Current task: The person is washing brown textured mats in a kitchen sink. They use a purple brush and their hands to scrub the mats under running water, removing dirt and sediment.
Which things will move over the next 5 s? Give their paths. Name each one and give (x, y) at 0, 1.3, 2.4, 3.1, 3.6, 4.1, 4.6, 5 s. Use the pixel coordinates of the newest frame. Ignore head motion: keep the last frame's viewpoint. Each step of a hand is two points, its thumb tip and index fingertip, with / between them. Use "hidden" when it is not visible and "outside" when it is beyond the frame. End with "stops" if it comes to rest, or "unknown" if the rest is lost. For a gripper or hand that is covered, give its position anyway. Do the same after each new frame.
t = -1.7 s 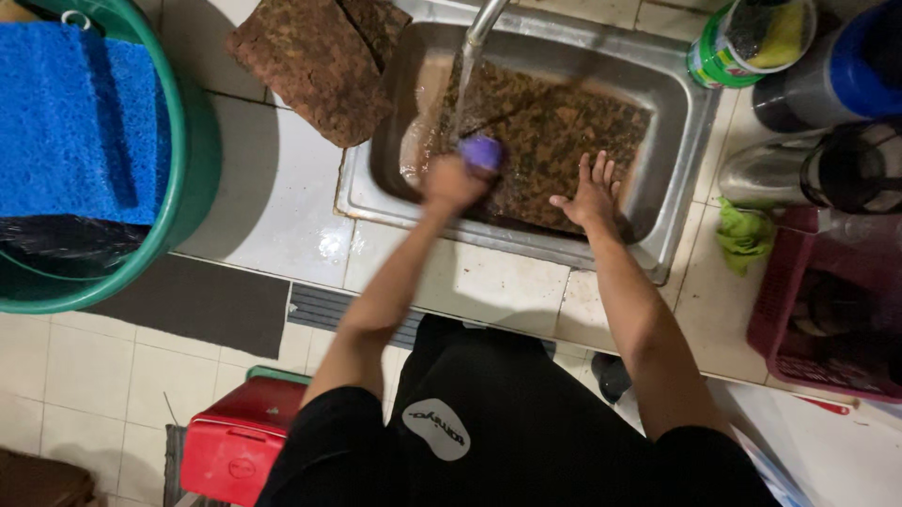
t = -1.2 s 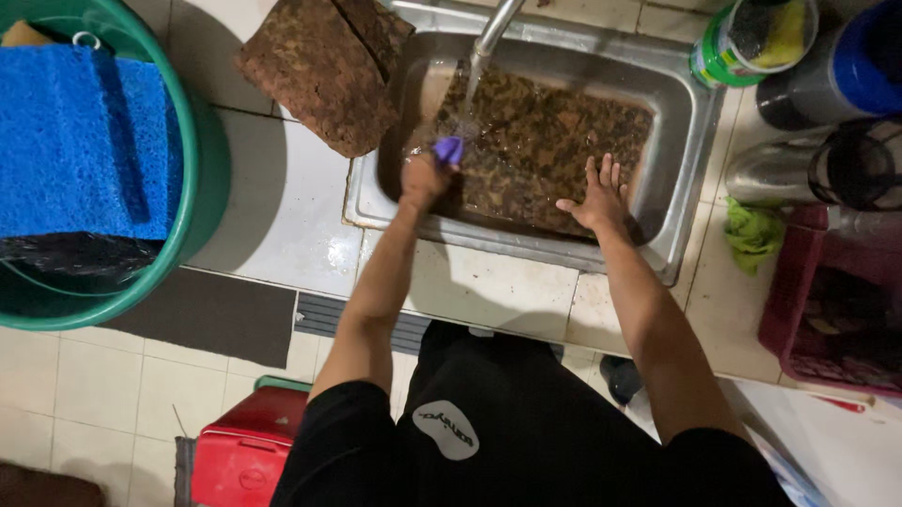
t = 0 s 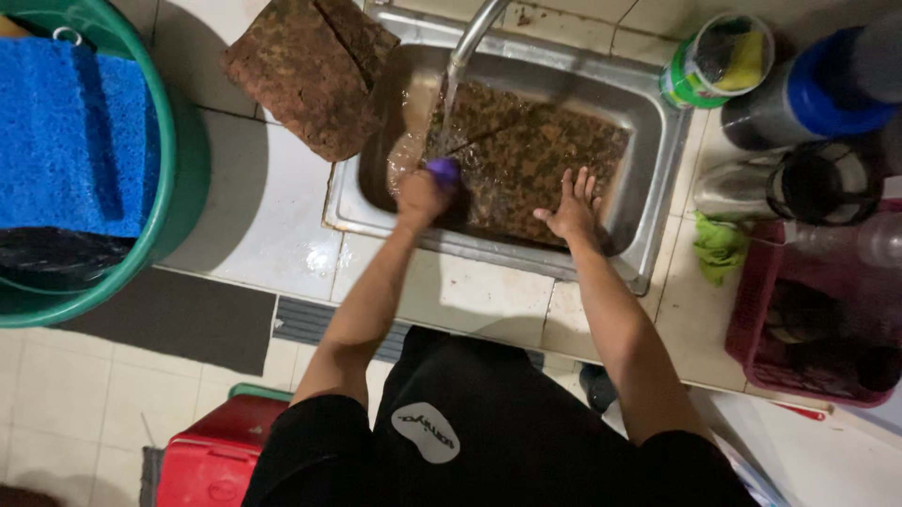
purple scrub brush: (443, 172) (523, 184) (455, 168) (554, 179) (464, 176) (595, 185) (506, 162) (616, 179)
brown textured mat: (521, 158) (521, 158) (521, 158) (514, 140) (498, 139) (510, 145) (540, 137) (551, 139)
left hand: (455, 183)/(436, 186) (529, 201)/(507, 199) (455, 156)/(454, 180) (434, 203)/(429, 160) (452, 195)/(437, 148) (454, 197)/(435, 143) stops
right hand: (535, 213)/(571, 168) (536, 214)/(571, 168) (455, 197)/(467, 190) (540, 195)/(553, 193) (463, 200)/(479, 190) (577, 196)/(600, 202) (498, 181)/(512, 177) (600, 191)/(622, 197)

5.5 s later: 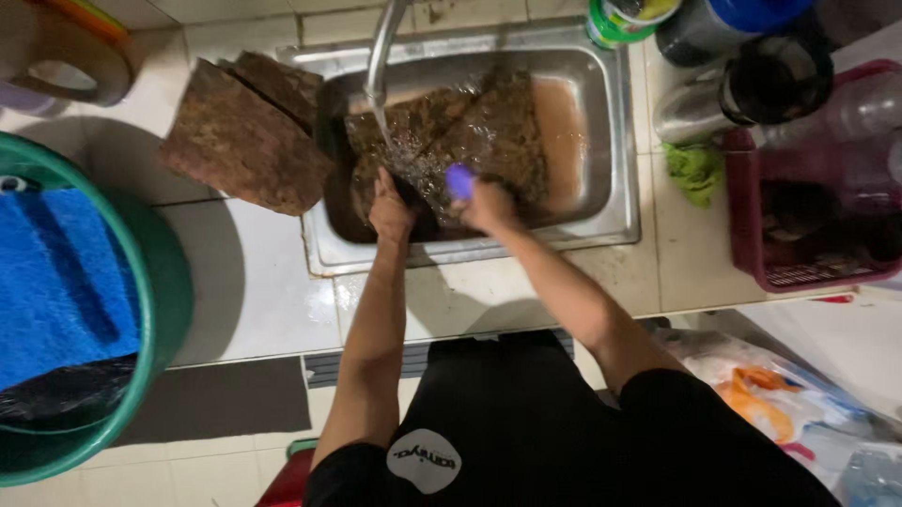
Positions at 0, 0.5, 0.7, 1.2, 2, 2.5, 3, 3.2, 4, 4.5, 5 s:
purple scrub brush: (461, 182) (515, 146) (421, 157) (561, 122) (531, 103) (516, 125) (483, 96) (544, 102) (562, 172) stops
brown textured mat: (448, 152) (452, 147) (466, 141) (469, 142) (461, 156) (451, 162) (456, 157) (465, 159) (485, 156) (509, 160) (520, 149)
left hand: (419, 209)/(379, 168) (433, 211)/(391, 169) (435, 199)/(395, 164) (434, 210)/(396, 163) (430, 210)/(391, 162) (415, 190)/(394, 187) (424, 200)/(391, 158) (422, 199)/(392, 158) (440, 175)/(425, 150) (465, 190)/(480, 168) (477, 175)/(499, 162)
right hand: (457, 203)/(475, 195) (499, 173)/(524, 161) (426, 181)/(442, 161) (551, 136)/(581, 133) (520, 122)/(540, 122) (500, 140)/(526, 139) (473, 112)/(485, 108) (529, 114)/(556, 109) (456, 214)/(463, 174) (546, 193)/(557, 182) (468, 232)/(496, 200)

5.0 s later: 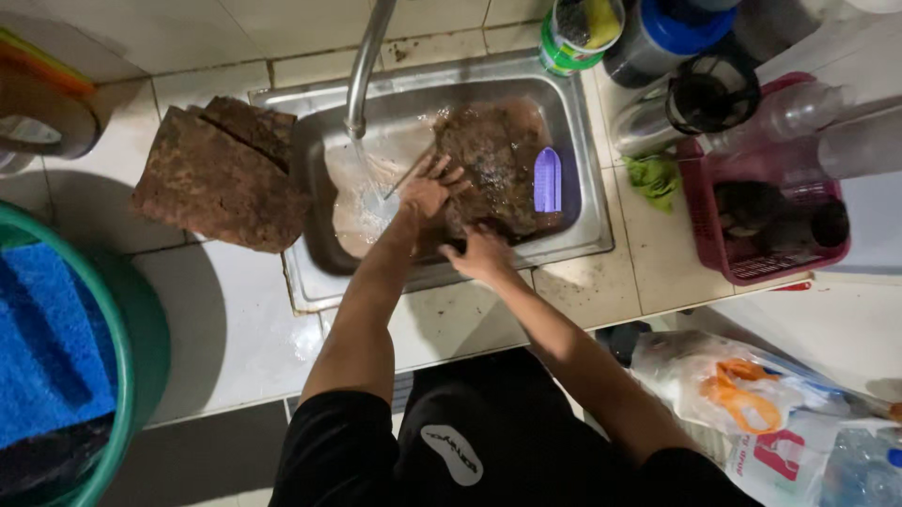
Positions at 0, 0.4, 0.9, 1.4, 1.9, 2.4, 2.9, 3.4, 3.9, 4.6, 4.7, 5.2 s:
purple scrub brush: (547, 180) (547, 180) (547, 180) (547, 180) (547, 180) (547, 180) (547, 180) (547, 180) (514, 170) (368, 214) (402, 196) (443, 175)
brown textured mat: (488, 169) (431, 169) (408, 195) (396, 189) (399, 197) (448, 148) (500, 140) (433, 182) (421, 190) (428, 184) stops
left hand: (451, 197)/(470, 184) (409, 219)/(416, 201) (401, 236)/(394, 216) (409, 238)/(401, 216) (385, 215)/(380, 207) (418, 186)/(433, 186) (440, 177)/(457, 176) (350, 194)/(328, 178) (358, 241)/(348, 218) (357, 220)/(350, 226) stops
right hand: (443, 250)/(469, 218) (427, 237)/(446, 230) outside (396, 204)/(414, 162) (399, 180)/(400, 165) (430, 126)/(425, 105) (531, 69)/(529, 51) (500, 124)/(507, 117) (504, 183)/(517, 155) (367, 232)/(385, 210) (401, 216)/(417, 200) (434, 212)/(445, 204)

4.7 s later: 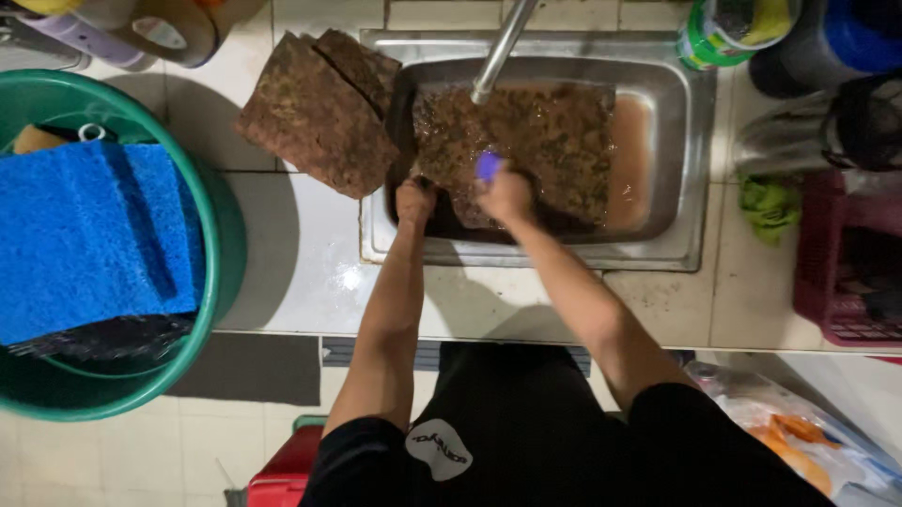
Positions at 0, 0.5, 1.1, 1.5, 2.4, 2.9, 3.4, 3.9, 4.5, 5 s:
purple scrub brush: (488, 168) (534, 154) (620, 163) (472, 165) (510, 169) (575, 174) (486, 166) (598, 157) (464, 147) (580, 125)
left hand: (440, 184)/(426, 185) (441, 181)/(427, 186) (440, 181)/(431, 183) (441, 181)/(433, 186) (441, 183)/(433, 186) (443, 183)/(433, 186) (441, 183)/(433, 188) (441, 184)/(431, 187) (452, 200)/(441, 158) (465, 214)/(439, 153)
right hand: (483, 188)/(502, 175) (517, 191)/(529, 184) (599, 178)/(625, 177) (470, 193)/(479, 180) (504, 184)/(521, 180) (566, 196)/(585, 183) (482, 191)/(497, 174) (586, 181)/(597, 177) (466, 167)/(481, 154) (569, 145)/(581, 146)

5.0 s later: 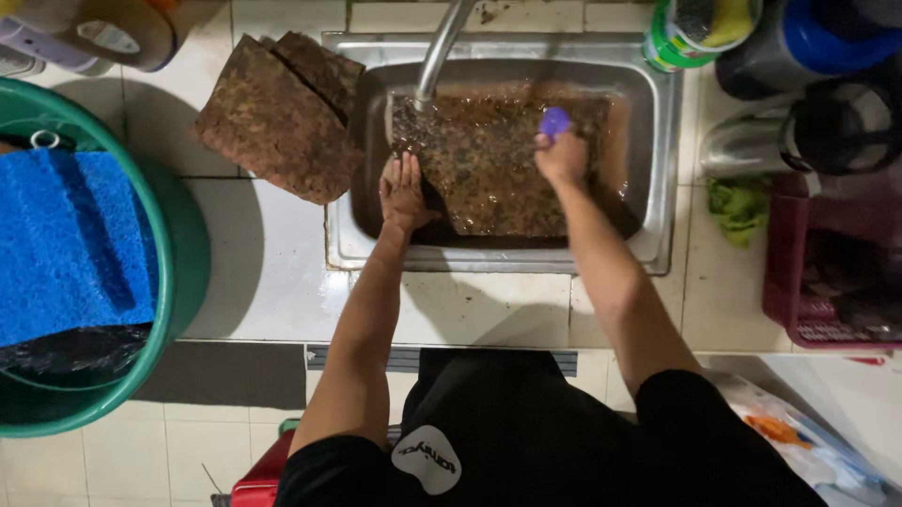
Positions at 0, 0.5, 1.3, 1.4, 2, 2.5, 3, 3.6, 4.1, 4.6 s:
purple scrub brush: (554, 124) (420, 119) (600, 132) (566, 139) (562, 125) (465, 158) (570, 148) (439, 159) (613, 138) (497, 174)
brown textured mat: (496, 165) (489, 150) (494, 168) (479, 176) (494, 158) (496, 153) (495, 156) (501, 149) (507, 156) (505, 144)
left hand: (439, 216)/(410, 154) (440, 210)/(409, 155) (443, 212)/(412, 155) (432, 203)/(409, 150) (444, 212)/(417, 151) (443, 208)/(414, 152) (444, 212)/(413, 153) (447, 211)/(416, 152) (448, 212)/(418, 153) (455, 225)/(441, 166)
right hand: (544, 144)/(556, 144) (416, 141)/(426, 135) (583, 148)/(605, 142) (548, 141)/(563, 127) (549, 149)/(562, 146) (464, 188)/(459, 180) (556, 165)/(577, 151) (443, 169)/(458, 156) (599, 157)/(625, 150) (489, 194)/(504, 183)

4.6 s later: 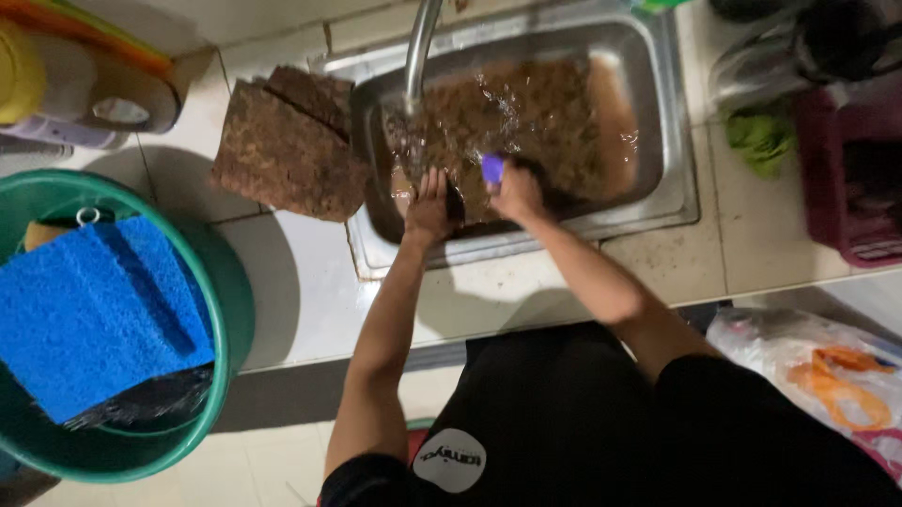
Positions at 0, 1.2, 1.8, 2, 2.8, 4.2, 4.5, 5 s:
purple scrub brush: (493, 169) (524, 155) (605, 148) (595, 143) (612, 130) (459, 159) (600, 118) (456, 191)
left hand: (461, 227)/(437, 171) (442, 219)/(418, 211) (443, 217)/(424, 213) (440, 215)/(422, 208) (441, 212)/(423, 205) (444, 210)/(430, 206) stops
right hand: (489, 191)/(501, 177) (515, 178)/(531, 163) (595, 160)/(618, 146) (580, 159)/(601, 143) (605, 151)/(633, 128) (462, 179)/(473, 154) (586, 143)/(613, 123) (458, 208)/(471, 189)

